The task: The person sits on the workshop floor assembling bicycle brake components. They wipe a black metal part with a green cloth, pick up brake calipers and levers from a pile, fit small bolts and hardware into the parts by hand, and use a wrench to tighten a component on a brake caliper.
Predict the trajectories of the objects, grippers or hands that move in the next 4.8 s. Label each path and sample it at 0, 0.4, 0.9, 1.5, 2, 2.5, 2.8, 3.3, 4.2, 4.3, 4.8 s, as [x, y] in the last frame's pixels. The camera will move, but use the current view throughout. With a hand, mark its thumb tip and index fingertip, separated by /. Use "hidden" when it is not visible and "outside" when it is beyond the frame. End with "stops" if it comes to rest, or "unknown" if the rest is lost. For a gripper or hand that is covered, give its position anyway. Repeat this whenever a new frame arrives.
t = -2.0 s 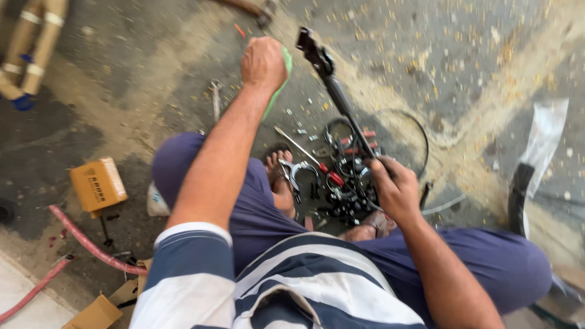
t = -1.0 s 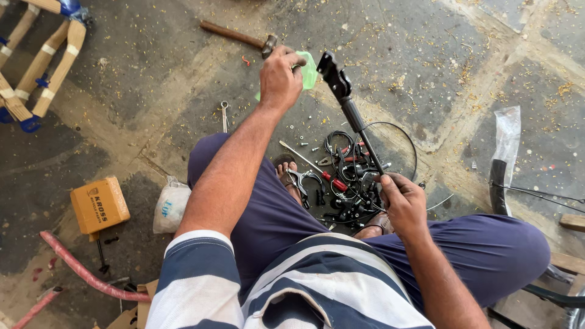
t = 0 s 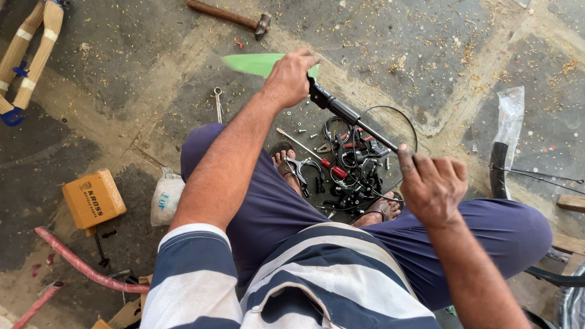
black metal kickstand: [347, 111] [367, 101] [349, 105] [335, 104] [301, 160] [282, 168] [280, 170] [275, 169] [260, 172] [258, 173] [280, 165]
green plastic sleeve: [261, 64] [329, 75] [324, 67] [333, 88] [301, 147] [284, 168] [279, 168] [276, 172] [261, 174] [260, 177] [282, 167]
left hand: [304, 77]/[317, 60] [317, 86]/[333, 70] [362, 130]/[378, 118] [283, 68]/[287, 59] [298, 134]/[304, 117] [250, 107]/[263, 97] [250, 113]/[250, 93] [259, 105]/[262, 95] [231, 111]/[235, 101] [244, 107]/[240, 96] [278, 103]/[273, 95]
right hand: [410, 152]/[402, 141] [407, 147]/[411, 140] [387, 150]/[392, 142] [364, 178]/[346, 179] [311, 183]/[306, 160] [286, 202]/[281, 198] [291, 181]/[284, 197] [294, 98]/[283, 96] [263, 158]/[257, 154] [263, 160]/[258, 158] [291, 156]/[297, 164]

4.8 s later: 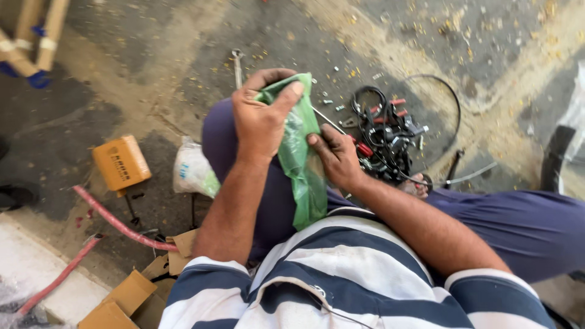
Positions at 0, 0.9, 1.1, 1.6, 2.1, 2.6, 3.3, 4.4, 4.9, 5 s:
black metal kickstand: [298, 151] [302, 90] [302, 99] [305, 121] [309, 121] [310, 117] [305, 91] [309, 107] [308, 101] [310, 100]
green plastic sleeve: [300, 154] [302, 93] [302, 104] [306, 128] [310, 130] [311, 122] [313, 101] [310, 114] [311, 106] [312, 104]
small silver bolt: [340, 108] [336, 80] [335, 75] [323, 63] [323, 64] [322, 61] [317, 29] [318, 58] [313, 46] [314, 37]
left hand: [298, 85]/[292, 75] [300, 60]/[298, 56] [302, 64]/[300, 61] [316, 71]/[318, 60] [317, 76]/[323, 54] [318, 77]/[319, 56] [311, 97]/[305, 87] [319, 97]/[312, 71] [318, 95]/[317, 76] [318, 96]/[316, 78]
right hand: [311, 138]/[318, 146] [333, 104]/[330, 94] [342, 86]/[338, 77] [331, 85]/[331, 70] [330, 77]/[333, 66] [329, 70]/[339, 61] [321, 93]/[316, 92] [337, 80]/[334, 73] [355, 28]/[357, 22] [349, 38]/[349, 32]

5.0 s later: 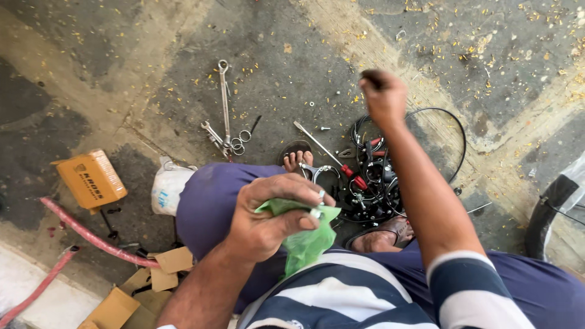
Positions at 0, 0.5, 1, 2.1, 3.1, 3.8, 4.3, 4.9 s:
black metal kickstand: [306, 233] [309, 220] [310, 280] [312, 307] [303, 284] [298, 223] [303, 205] [301, 206]
green plastic sleeve: [308, 239] [310, 234] [310, 291] [312, 315] [304, 293] [301, 229] [305, 211] [302, 210]
small silver bolt: [317, 207] [328, 199] [338, 247] [342, 278] [313, 251] [299, 183] [309, 175] [307, 173]
small silver nut: [337, 92] [330, 104] [346, 231] [342, 314] [318, 265] [300, 177] [309, 167] [307, 166]
left hand: [316, 225]/[315, 203] [323, 217]/[317, 197] [330, 264]/[306, 232] [330, 292]/[306, 248] [309, 267]/[280, 227] [296, 200]/[272, 174] [285, 188]/[285, 172] [280, 189]/[260, 163]
right hand: [357, 75]/[358, 66] [327, 105]/[323, 97] [354, 237]/[357, 223] [350, 315]/[338, 285] [328, 256]/[323, 242] [326, 135]/[317, 124] [317, 105]/[311, 98] [318, 130]/[318, 127]

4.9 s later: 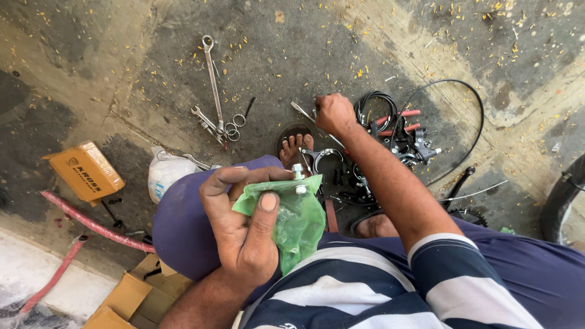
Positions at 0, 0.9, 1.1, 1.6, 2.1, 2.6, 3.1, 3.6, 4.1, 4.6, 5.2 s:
black metal kickstand: [292, 218] [333, 288] [350, 283] [358, 270] [355, 263] [351, 266] [363, 282] [371, 269] [373, 301] [362, 287] [309, 261]
green plastic sleeve: [294, 222] [330, 297] [346, 290] [354, 276] [351, 268] [347, 272] [359, 287] [365, 275] [368, 307] [357, 295] [310, 266]
small silver bolt: [299, 180] [358, 222] [381, 225] [419, 214] [418, 204] [415, 207] [436, 238] [458, 225] [466, 259] [417, 242] [299, 235]
small silver bolt: [314, 112] [379, 299] [410, 321] [411, 313] [402, 313] [401, 307] [417, 305] outside outside outside [296, 242]
small silver nut: [298, 174] hidden hidden hidden hidden hidden hidden hidden hidden [417, 237] [307, 225]
small metal washer: hidden hidden [354, 115] [360, 95] hidden hidden hidden hidden hidden hidden hidden
left hand: [269, 199]/[244, 171] [362, 252]/[364, 242] [374, 255]/[371, 246] [383, 231]/[390, 220] [382, 219]/[389, 210] [386, 224]/[398, 218] [393, 252]/[377, 218] [398, 223]/[415, 202] [411, 261]/[432, 240] [369, 253]/[372, 232] [263, 228]/[295, 225]
right hand: [318, 111]/[317, 107] [376, 239]/[366, 222] [395, 252]/[390, 234] [391, 246]/[400, 239] [379, 252]/[394, 254] [379, 239]/[397, 232] [399, 244]/[414, 240] [412, 270]/[424, 262] [424, 267]/[436, 266] [460, 208]/[469, 204] [344, 125]/[346, 123]

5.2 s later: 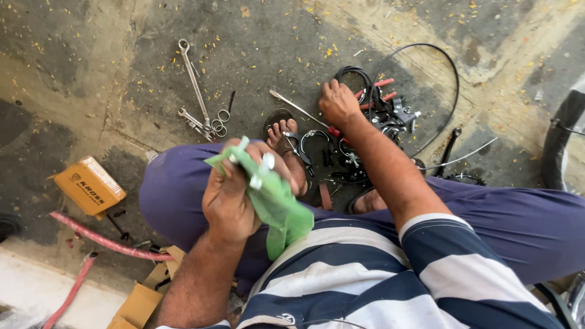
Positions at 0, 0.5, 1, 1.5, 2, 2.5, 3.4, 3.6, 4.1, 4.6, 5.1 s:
black metal kickstand: [274, 196] [260, 196] [265, 190] [266, 191] [279, 209] [290, 241] [286, 245] [287, 243] [291, 239] [296, 244] [297, 243]
green plastic sleeve: [276, 201] [261, 200] [267, 194] [268, 195] [280, 215] [289, 247] [285, 250] [287, 248] [290, 243] [295, 248] [295, 247]
small silver bolt: [261, 173] [248, 198] [257, 193] [258, 193] [276, 179] [289, 202] [284, 204] [288, 200] [290, 200] [300, 208] [298, 205]
small silver bolt: [239, 150] [243, 158] [251, 154] [251, 152] [268, 149] [292, 177] [293, 184] [296, 180] [296, 178] hidden hidden
small silver nut: [268, 162] [257, 190] [267, 185] [267, 185] [286, 173] [301, 199] [298, 202] [302, 199] [303, 198] [314, 207] [311, 204]
coiled black brake cable: [353, 83] [367, 70] [384, 68] [384, 68] [384, 68] hidden hidden hidden hidden hidden hidden
left hand: [224, 166]/[257, 165] [221, 169]/[262, 175] [229, 164]/[271, 175] [228, 163]/[272, 169] [246, 157]/[286, 168] [268, 182]/[307, 198] [269, 184]/[312, 208] [274, 186]/[318, 199] [279, 182]/[315, 203] [290, 189]/[323, 210] [295, 196]/[323, 200]
right hand: [322, 104]/[325, 102] [346, 90]/[343, 84] [332, 90]/[333, 91] [316, 123]/[318, 118] [310, 107]/[306, 93] [306, 206]/[308, 201] [310, 218]/[303, 217] [307, 227]/[305, 229] [295, 212]/[326, 203] [303, 234]/[317, 212] [304, 231]/[318, 204]

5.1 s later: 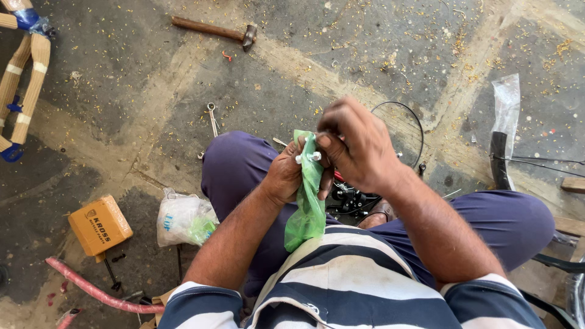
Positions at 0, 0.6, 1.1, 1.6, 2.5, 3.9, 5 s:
black metal kickstand: [307, 192] [310, 190] [401, 134] hidden hidden hidden hidden
green plastic sleeve: [306, 196] [309, 194] [398, 128] hidden hidden hidden hidden
white plastic bag of parts: [186, 219] [186, 219] hidden hidden hidden [146, 244] [154, 256]
left hand: [305, 149]/[324, 155] [300, 140]/[322, 151] [283, 33]/[291, 44] [312, 140]/[307, 128] [359, 159]/[352, 137] [184, 224]/[180, 217] [251, 250]/[247, 243]
right hand: [317, 130]/[323, 125] [321, 130]/[332, 129] [416, 183]/[419, 192] [478, 271]/[479, 272] [414, 166]/[396, 167] [369, 178]/[371, 173] [310, 163]/[308, 163]

